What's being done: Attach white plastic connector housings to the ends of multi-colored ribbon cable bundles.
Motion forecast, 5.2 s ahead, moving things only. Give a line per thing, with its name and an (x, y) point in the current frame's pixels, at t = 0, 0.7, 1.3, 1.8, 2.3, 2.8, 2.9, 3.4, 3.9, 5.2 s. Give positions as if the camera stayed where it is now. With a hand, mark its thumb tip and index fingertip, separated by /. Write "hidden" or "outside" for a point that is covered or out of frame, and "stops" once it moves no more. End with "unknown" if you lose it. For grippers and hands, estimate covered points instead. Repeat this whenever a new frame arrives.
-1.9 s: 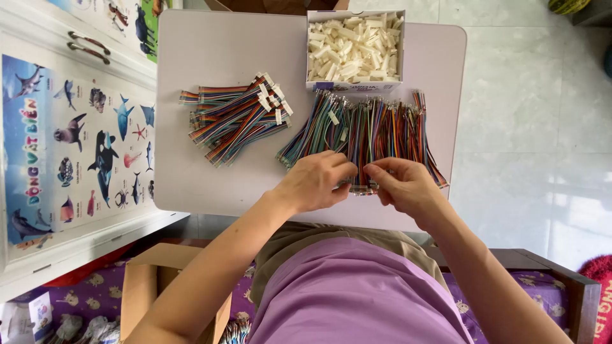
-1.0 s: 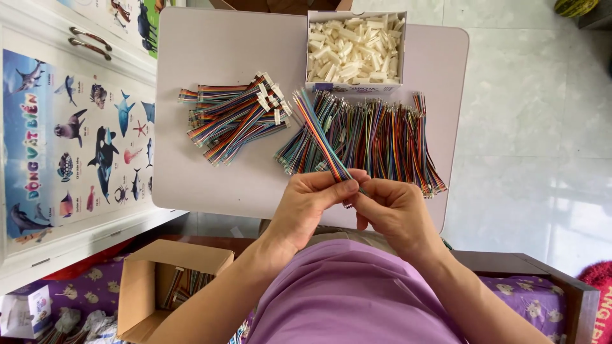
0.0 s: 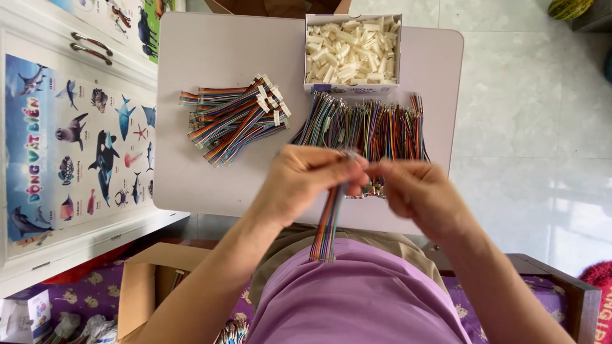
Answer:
multi-colored ribbon cable: (331, 207) (330, 217) (317, 211) (318, 222) (318, 226) (307, 215) (308, 214) (300, 218) (298, 220) (299, 209)
white plastic connector housing: hidden hidden hidden (358, 186) (369, 199) (364, 196) (366, 196) (360, 197) (358, 199) (350, 183)
handful of white connector housings: hidden hidden (387, 191) (386, 205) (386, 210) (397, 209) (398, 210) (393, 213) (398, 214) (383, 186)
left hand: (349, 161)/(359, 160) (357, 185)/(365, 186) (347, 174)/(357, 179) (350, 196)/(358, 199) (354, 200)/(362, 205) (350, 202)/(351, 212) (352, 201)/(352, 212) (348, 202)/(349, 212) (349, 206)/(351, 212) (344, 193)/(343, 205)
right hand: (388, 165)/(366, 175) (369, 158)/(351, 168) (381, 153)/(358, 148) (370, 184)/(353, 173) (363, 182)/(350, 183) (374, 194)/(360, 188) (376, 195)/(362, 189) (372, 194)/(358, 186) (369, 196)/(357, 187) (358, 183)/(351, 179)

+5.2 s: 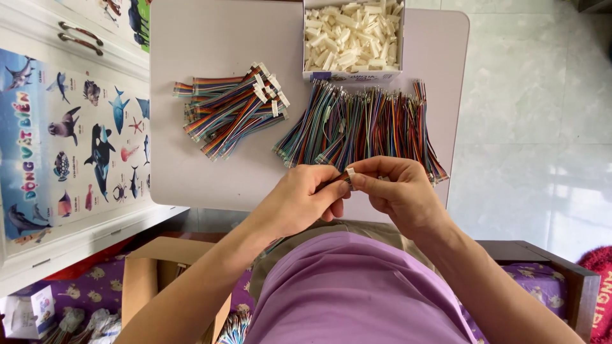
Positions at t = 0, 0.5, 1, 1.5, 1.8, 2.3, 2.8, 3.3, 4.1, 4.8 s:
multi-colored ribbon cable: (298, 205) (254, 141) (218, 89) stops
multi-colored ribbon cable: hidden hidden (352, 137) (317, 150) (317, 150) (330, 191) (334, 218) (331, 226) (310, 215) (301, 218)
white plastic connector housing: (351, 178) (295, 114) (243, 56) stops
white plastic connector housing: hidden hidden hidden hidden hidden hidden hidden hidden (360, 177) (361, 197)
handful of white connector housings: (384, 179) (424, 170) (384, 200) hidden hidden hidden hidden hidden (382, 191) (390, 211)
left hand: (344, 186)/(343, 199) (322, 143)/(308, 136) (355, 182)/(355, 173) (344, 184)/(352, 175) (337, 168)/(348, 162) (338, 144)/(351, 145) (364, 177)/(373, 179) (365, 177)/(373, 185) (344, 189)/(354, 193) (345, 202)/(346, 213)
right hand: (359, 176)/(351, 172) (415, 131)/(403, 142) (365, 169)/(354, 187) (352, 192)/(353, 204) (351, 189)/(353, 201) (381, 172)/(360, 180) (371, 149)/(357, 159) (365, 155)/(355, 160) (379, 167)/(363, 167) (373, 196)/(360, 187)

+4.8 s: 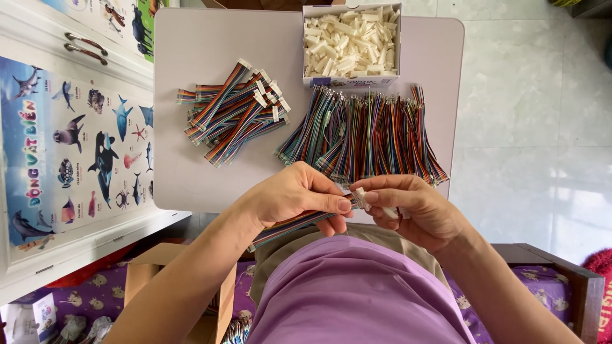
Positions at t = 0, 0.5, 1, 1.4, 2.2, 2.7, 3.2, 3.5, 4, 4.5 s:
multi-colored ribbon cable: (302, 220) (299, 216) (298, 216) (297, 210) (303, 206) (315, 204) (307, 207) (308, 200) (304, 191) hidden
white plastic connector housing: (361, 198) (358, 196) (357, 197) (359, 193) (357, 195) (365, 189) (357, 193) (356, 183) (348, 175) hidden
handful of white connector housings: (390, 211) (392, 211) (396, 214) (394, 208) (390, 195) (396, 190) (390, 193) (388, 186) (409, 175) (430, 165)
left hand: (346, 202)/(347, 214) (344, 201)/(345, 213) (345, 202)/(345, 213) (347, 199)/(341, 208) (348, 205)/(345, 209) (348, 195)/(347, 204) (349, 199)/(342, 206) (354, 188)/(348, 199) (343, 182)/(336, 193) (288, 119)/(275, 95)
right hand: (373, 197)/(360, 188) (372, 194)/(355, 184) (370, 194)/(355, 184) (366, 193)/(355, 185) (356, 199)/(354, 196) (364, 193)/(358, 190) (355, 195)/(353, 196) (360, 185)/(355, 183) (352, 176)/(348, 173) (424, 124)/(410, 131)

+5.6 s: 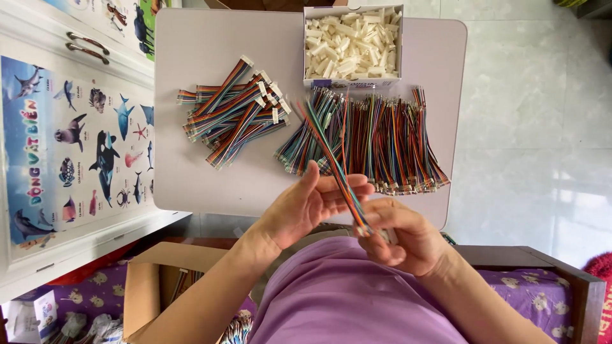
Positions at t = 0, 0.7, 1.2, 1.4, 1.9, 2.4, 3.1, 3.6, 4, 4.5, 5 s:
multi-colored ribbon cable: (334, 168) (324, 157) (333, 214) (330, 217) (326, 209) (310, 208) (309, 218) (300, 218) (298, 218) stops
white plastic connector housing: hidden hidden hidden hidden hidden hidden (357, 173) (363, 195) stops
handful of white connector housings: (387, 235) hidden hidden hidden hidden (382, 185) (390, 202) (399, 206) (398, 207) (405, 211) hidden
left hand: (321, 170)/(362, 184) (326, 152)/(338, 153) (358, 173)/(364, 177) (354, 173)/(361, 176) (351, 177)/(356, 182) (339, 170)/(347, 177) (342, 184)/(351, 190) (345, 203)/(346, 214) stops
right hand: (372, 218)/(365, 232) (351, 208)/(354, 216) (374, 147)/(351, 158) (373, 152)/(351, 159) (370, 157)/(347, 158) (373, 152)/(355, 149) (367, 175)/(351, 163) (375, 190)/(357, 183) (375, 189)/(355, 181) (375, 193)/(359, 183) (372, 195)/(355, 185)

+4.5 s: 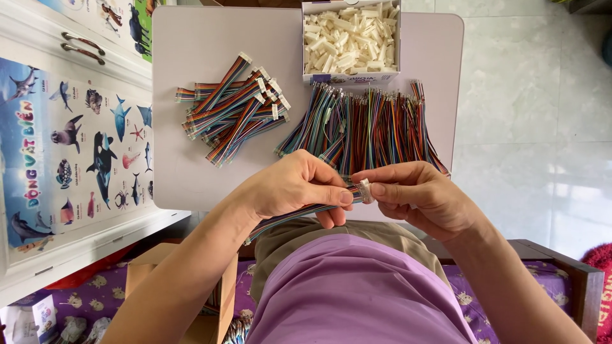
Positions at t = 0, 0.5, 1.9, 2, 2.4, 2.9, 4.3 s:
multi-colored ribbon cable: (300, 211) (299, 210) (308, 207) (309, 208) (307, 209) (317, 202) (312, 195)
handful of white connector housings: (409, 204) hidden (407, 187) (408, 187) (399, 187) (409, 186) hidden
left hand: (349, 197)/(347, 208) (348, 195)/(346, 206) (357, 196)/(356, 202) (357, 194)/(356, 201) (361, 195)/(357, 203) (359, 194)/(353, 202) (346, 175)/(338, 176)
right hand: (379, 187)/(362, 177) (376, 188)/(358, 179) (373, 191)/(362, 185) (372, 192)/(362, 184) (365, 191)/(357, 188) (373, 188)/(366, 185) (369, 179)/(359, 174)

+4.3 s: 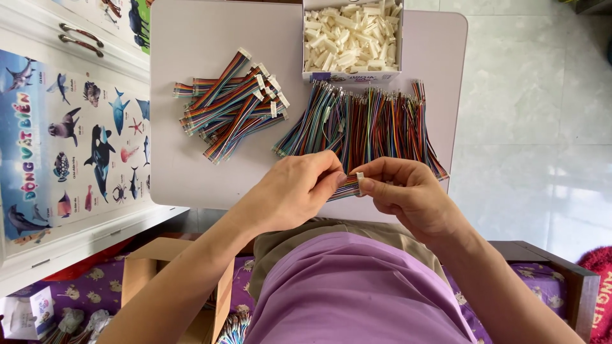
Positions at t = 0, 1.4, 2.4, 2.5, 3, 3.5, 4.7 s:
multi-colored ribbon cable: (306, 201) (217, 85) stops
multi-colored ribbon cable: hidden (354, 135) (361, 131) (352, 133) (329, 158) (343, 208) (323, 210)
white plastic connector housing: (361, 183) (259, 78) stops
left hand: (343, 177)/(335, 178) (343, 168)/(339, 162) (351, 179)/(346, 151) (357, 196)/(373, 178) (316, 110)/(332, 110) (372, 179)/(380, 180) (358, 187)/(366, 190)
right hand: (367, 182)/(357, 176) (371, 167)/(357, 172) (371, 176)/(369, 185) (365, 189)/(356, 195) (348, 213)/(341, 218) (383, 151)/(364, 160) (384, 178)/(365, 169)

